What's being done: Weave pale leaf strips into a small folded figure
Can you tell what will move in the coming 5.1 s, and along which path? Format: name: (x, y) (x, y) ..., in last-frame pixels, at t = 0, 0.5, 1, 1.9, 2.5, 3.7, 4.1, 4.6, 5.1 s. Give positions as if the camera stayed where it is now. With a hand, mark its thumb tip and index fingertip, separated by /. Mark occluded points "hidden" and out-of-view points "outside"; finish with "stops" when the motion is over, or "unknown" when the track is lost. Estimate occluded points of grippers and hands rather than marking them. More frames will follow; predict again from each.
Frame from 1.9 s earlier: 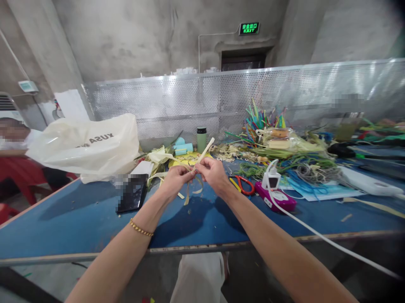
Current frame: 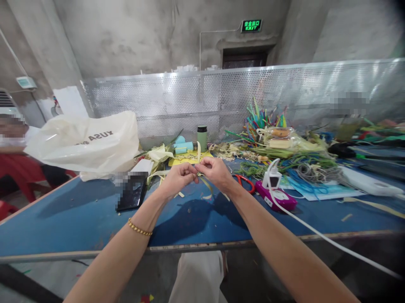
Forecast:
left hand: (197, 177)/(197, 175) (203, 176)/(200, 178) (205, 178)/(201, 181) (207, 179)/(200, 181) (195, 169)/(190, 171) (194, 164)/(188, 170) (199, 166)/(194, 170) (200, 170)/(197, 171) (200, 170)/(198, 172)

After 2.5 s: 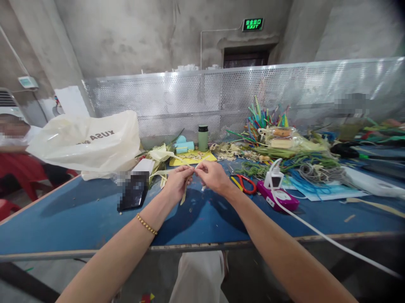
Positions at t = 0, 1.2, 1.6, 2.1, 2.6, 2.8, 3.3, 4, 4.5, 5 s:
left hand: (196, 169)/(192, 171) (196, 164)/(190, 170) (200, 166)/(195, 170) (202, 170)/(199, 171) (201, 171)/(199, 172) (200, 171)/(198, 170) (195, 171)/(190, 159) (196, 169)/(191, 158) (196, 168)/(192, 160) (195, 167)/(193, 167)
right hand: (197, 170)/(198, 175) (195, 169)/(197, 172) (196, 165)/(201, 168) (197, 165)/(201, 167) (197, 165)/(201, 168) (198, 163)/(202, 167) (197, 170)/(193, 166) (198, 171)/(197, 167) (197, 169)/(196, 166) (199, 173)/(196, 162)

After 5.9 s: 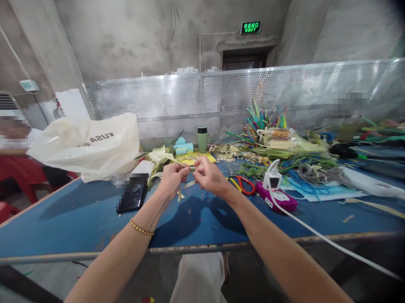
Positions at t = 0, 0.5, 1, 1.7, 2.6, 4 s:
left hand: (193, 168)/(189, 171) (200, 180)/(196, 171) (201, 175)/(197, 178) (201, 179)/(194, 181) (199, 174)/(195, 175) (192, 165)/(192, 169)
right hand: (195, 174)/(195, 168) (196, 172)/(198, 176) (198, 169)/(200, 171) (196, 172)/(197, 174) (199, 171)/(199, 175) (191, 169)/(196, 167)

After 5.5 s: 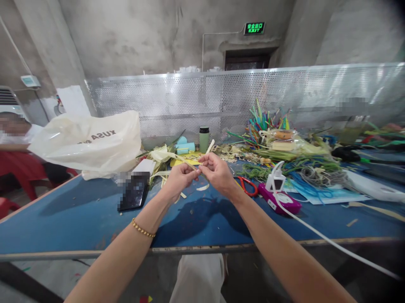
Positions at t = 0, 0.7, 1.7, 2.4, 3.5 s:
left hand: (204, 170)/(197, 176) (205, 173)/(200, 176) (203, 171)/(198, 176) (195, 168)/(194, 169) (197, 163)/(194, 172)
right hand: (200, 167)/(200, 162) (202, 167)/(202, 164) (200, 166)/(201, 163) (199, 166)/(200, 169) (197, 172)/(198, 170)

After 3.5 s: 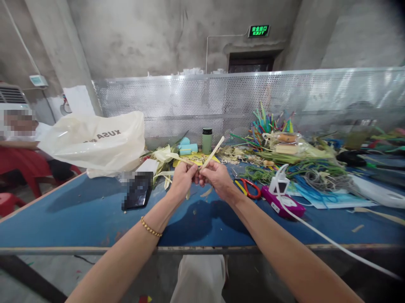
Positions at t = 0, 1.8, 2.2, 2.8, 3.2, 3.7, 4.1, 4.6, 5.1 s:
pale leaf strip weaving: (199, 169) (199, 168) (197, 167) (199, 168) (202, 169) (203, 177) (207, 180) (205, 179) (204, 175)
left hand: (200, 164)/(197, 173) (199, 169)/(197, 174) (199, 170)/(197, 176) (199, 170)/(197, 170) (203, 173)/(201, 175) (204, 182)/(204, 186) (207, 182)/(208, 185) (209, 183)/(204, 184) (207, 185)/(201, 184)
right hand: (200, 173)/(201, 171) (198, 173)/(199, 177) (197, 171)/(200, 177) (200, 173)/(202, 178) (205, 166)/(205, 171) (203, 166)/(201, 168) (207, 164)/(209, 167) (205, 165)/(208, 166) (203, 170)/(207, 173)

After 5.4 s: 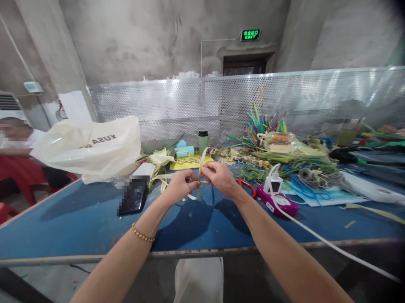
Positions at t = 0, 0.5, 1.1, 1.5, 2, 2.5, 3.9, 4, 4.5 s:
pale leaf strip weaving: (200, 178) (199, 176) (200, 175) (198, 177) (200, 180) (200, 179) (194, 170) stops
left hand: (202, 184)/(197, 185) (198, 185)/(198, 185) (202, 175)/(199, 183) (197, 181)/(196, 184) (199, 180)/(197, 181) (203, 183)/(200, 187) (195, 172)/(195, 173) (195, 172)/(195, 172) (196, 174)/(196, 169)
right hand: (202, 169)/(202, 177) (204, 173)/(203, 172) (200, 170)/(203, 174) (199, 171)/(202, 174) (203, 164)/(205, 167) (202, 162)/(201, 165) (196, 172)/(202, 181) (196, 170)/(201, 178) (195, 172)/(199, 182)

